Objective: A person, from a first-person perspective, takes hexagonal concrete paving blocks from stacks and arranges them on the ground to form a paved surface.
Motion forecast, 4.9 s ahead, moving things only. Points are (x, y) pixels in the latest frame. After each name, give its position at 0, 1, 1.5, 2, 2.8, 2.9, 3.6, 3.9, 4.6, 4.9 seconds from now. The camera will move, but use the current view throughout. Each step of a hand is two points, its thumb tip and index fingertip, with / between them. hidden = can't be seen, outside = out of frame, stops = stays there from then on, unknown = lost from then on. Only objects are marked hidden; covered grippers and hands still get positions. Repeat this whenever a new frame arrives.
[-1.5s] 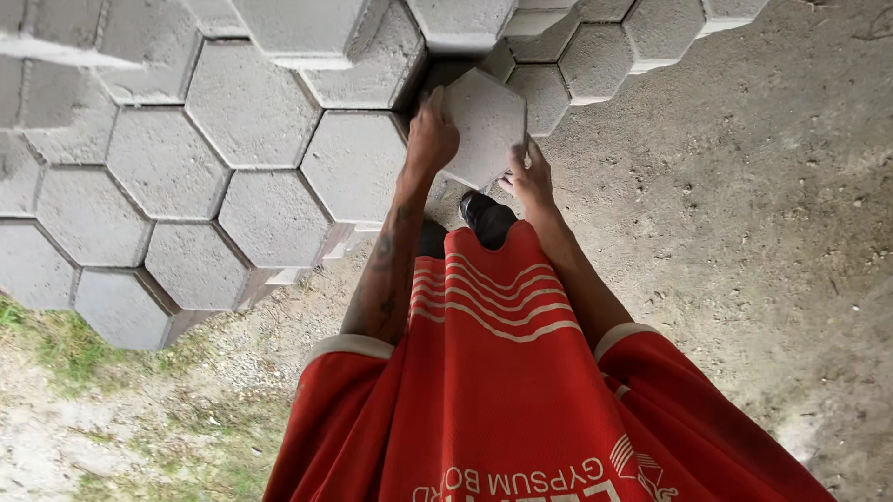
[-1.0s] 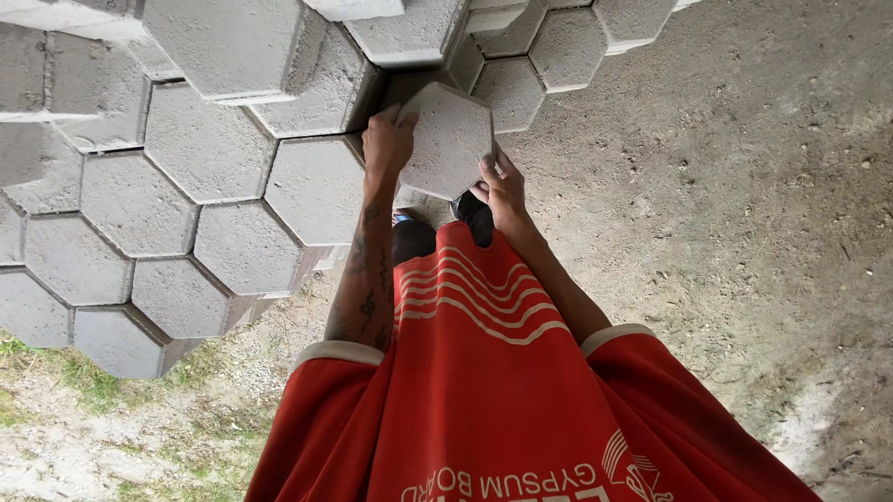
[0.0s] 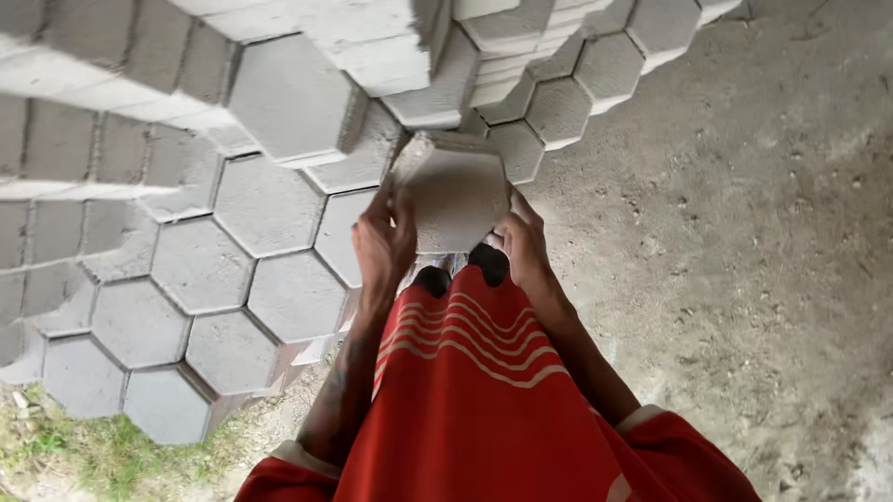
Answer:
gray hexagonal concrete paver: (451, 192) (271, 126) (234, 90) (247, 103) (236, 97) (238, 98) (246, 149) (236, 155) (258, 116) (240, 83)
left hand: (411, 193)/(398, 173) (236, 171)/(257, 189) (196, 139)/(192, 160) (215, 130)/(219, 156) (187, 116)/(180, 114) (189, 118)/(181, 115) (196, 168)/(166, 141) (221, 210)/(226, 200) (238, 162)/(246, 159) (228, 140)/(246, 144)
right hand: (494, 218)/(504, 178) (321, 143)/(350, 136) (299, 106)/(314, 116) (295, 117)/(298, 126) (288, 121)/(306, 153) (288, 123)/(303, 151) (281, 198)/(335, 168) (254, 157)/(293, 109) (292, 158)/(320, 143) (288, 128)/(315, 111)

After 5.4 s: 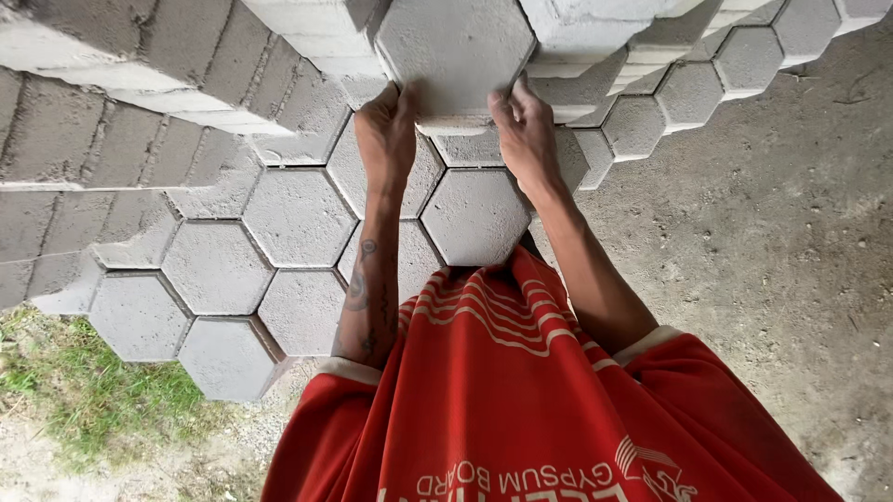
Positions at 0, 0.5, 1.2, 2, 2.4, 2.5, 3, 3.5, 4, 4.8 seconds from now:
gray hexagonal concrete paver: (455, 50) (458, 65) (457, 102) stops
left hand: (412, 87)/(406, 126) (419, 95)/(393, 135) (400, 145)/(394, 149) (417, 158)/(410, 152) (382, 142)/(380, 147) (394, 145)/(391, 147) (380, 152)/(375, 156) (388, 161)/(382, 163) (404, 171)/(405, 176) (391, 167)/(383, 171)
right hand: (491, 91)/(485, 96) (488, 111)/(488, 107) (453, 181)/(443, 185) (442, 176)/(433, 181) (437, 177)/(428, 180) (432, 179)/(423, 182) (437, 180)/(429, 182) (439, 189)/(430, 191) (455, 185)/(446, 185) (463, 188)/(456, 189)

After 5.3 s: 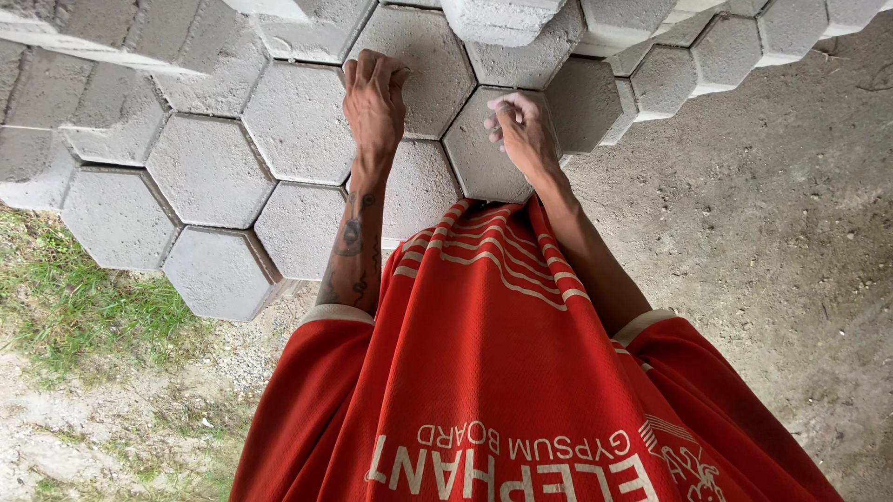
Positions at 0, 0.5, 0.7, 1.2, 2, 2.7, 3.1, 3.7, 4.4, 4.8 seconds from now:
gray hexagonal concrete paver: (582, 103) (582, 103) (582, 103) (582, 103) (582, 103) (602, 128) (612, 129) (703, 105) outside outside
left hand: (400, 65)/(401, 73) (408, 72)/(406, 75) (444, 96)/(444, 104) (603, 169)/(593, 168) (560, 188)/(556, 182) (602, 162)/(583, 159) (612, 153)/(568, 145) (657, 139)/(624, 111) (611, 60)/outside (595, 72)/outside
right hand: (499, 103)/(488, 107) (499, 103)/(488, 105) (527, 99)/(514, 97) (695, 162)/(683, 159) (648, 100)/(647, 96) (638, 115)/(643, 101) (640, 109)/(643, 94) (771, 115)/(767, 90) (705, 5)/outside (616, 68)/outside

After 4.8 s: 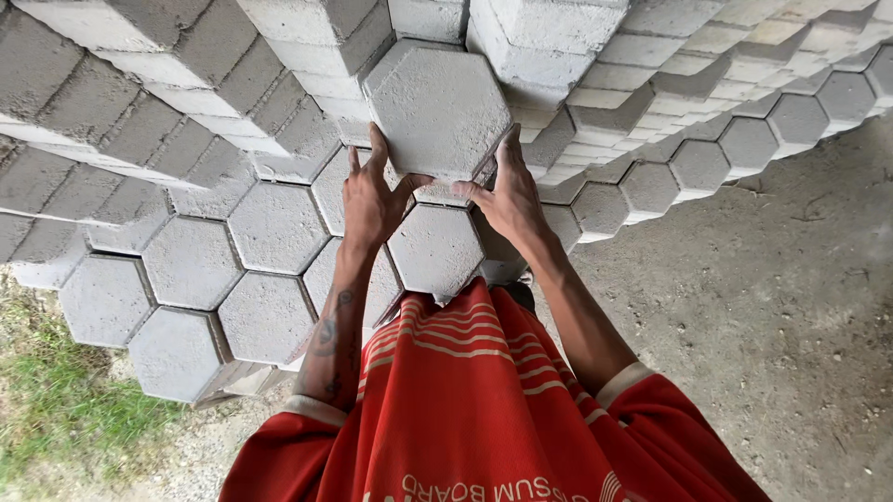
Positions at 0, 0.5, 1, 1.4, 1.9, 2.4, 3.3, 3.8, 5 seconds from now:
gray hexagonal concrete paver: (440, 112) (430, 81) (420, 55) (417, 61) (421, 74) (423, 90) (430, 97) (430, 89) (422, 64)
left hand: (439, 183)/(375, 123) (425, 152)/(362, 93) (412, 124)/(353, 71) (385, 109)/(346, 76) (381, 93)/(344, 67) (352, 116)/(350, 103) (392, 153)/(367, 126) (429, 162)/(367, 113) (418, 142)/(361, 100)
right hand: (449, 180)/(510, 133) (443, 147)/(500, 103) (435, 130)/(487, 83) (431, 132)/(488, 86) (461, 144)/(471, 108) (486, 141)/(510, 115) (469, 139)/(506, 99) (443, 156)/(499, 112) (466, 130)/(488, 89)

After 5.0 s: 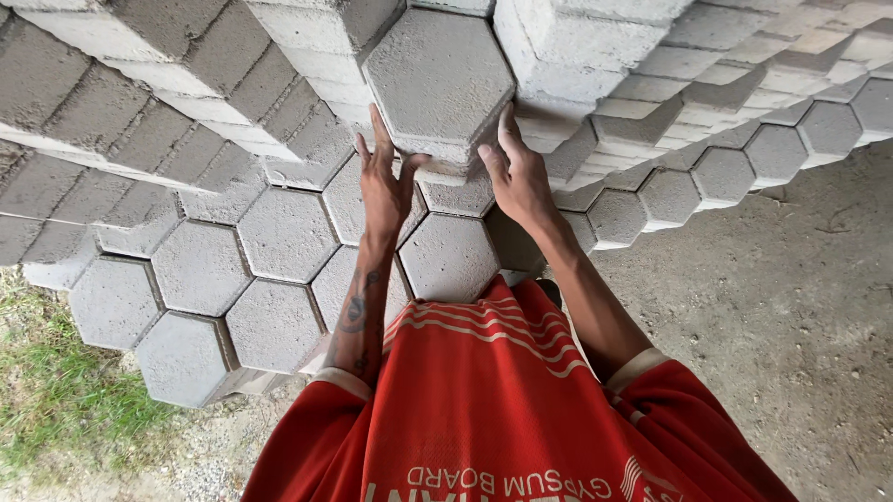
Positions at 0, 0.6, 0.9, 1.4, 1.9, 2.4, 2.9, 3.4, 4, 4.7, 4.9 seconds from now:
gray hexagonal concrete paver: (438, 77) (436, 88) (433, 91) (423, 89) (417, 93) (422, 109) (424, 114) (427, 112) (446, 95) (442, 87) (446, 105)
left hand: (432, 157)/(374, 113) (430, 157)/(373, 114) (400, 150)/(366, 116) (377, 108)/(357, 91) (363, 107)/(355, 90) (383, 163)/(350, 127) (376, 142)/(340, 102) (419, 183)/(351, 123) (446, 168)/(373, 116) (436, 154)/(372, 107) (438, 154)/(369, 108)
right hand: (483, 147)/(507, 103) (502, 199)/(501, 172) (507, 158)/(526, 137) (423, 138)/(469, 143) (458, 135)/(496, 114) (465, 198)/(494, 153) (454, 200)/(471, 163) (492, 181)/(503, 134) (460, 166)/(494, 128) (465, 150)/(489, 115) (495, 160)/(504, 119)

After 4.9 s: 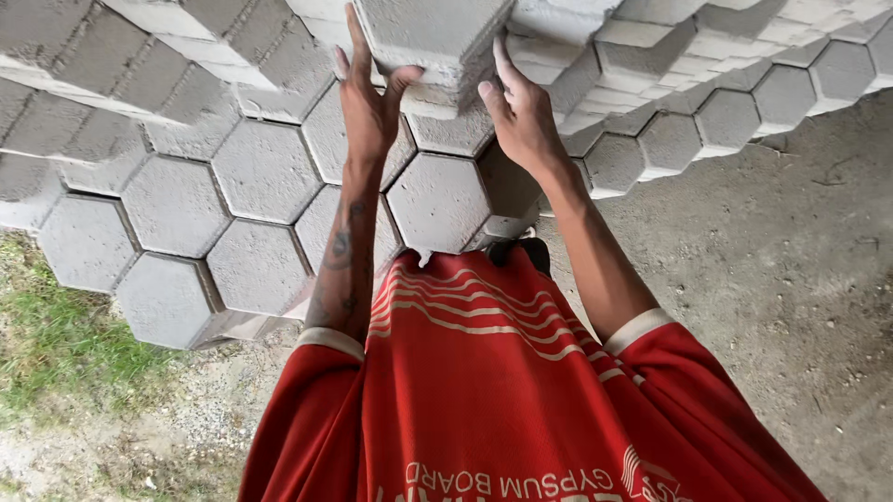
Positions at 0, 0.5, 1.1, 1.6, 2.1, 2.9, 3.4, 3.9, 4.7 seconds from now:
gray hexagonal concrete paver: (433, 17) outside stops
gray hexagonal concrete paver: (508, 181) (508, 181) (508, 181) (506, 179) (514, 198) (525, 205) (551, 232) (528, 162) (442, 5)
left hand: (423, 74)/(344, 15) (495, 184)/(498, 170) (519, 244)/(521, 239) (490, 244)/(490, 244) (506, 217)/(495, 217) (511, 228)/(497, 226) (537, 258)/(514, 252) (485, 198)/(455, 182) (408, 69)/(356, 29)
right hand: (486, 81)/(497, 34) (595, 192)/(585, 179) (542, 182)/(530, 178) (542, 167)/(533, 153) (546, 208)/(552, 197) (545, 182)/(540, 172) (601, 220)/(589, 203) (621, 168)/(604, 120) (468, 113)/(502, 90)

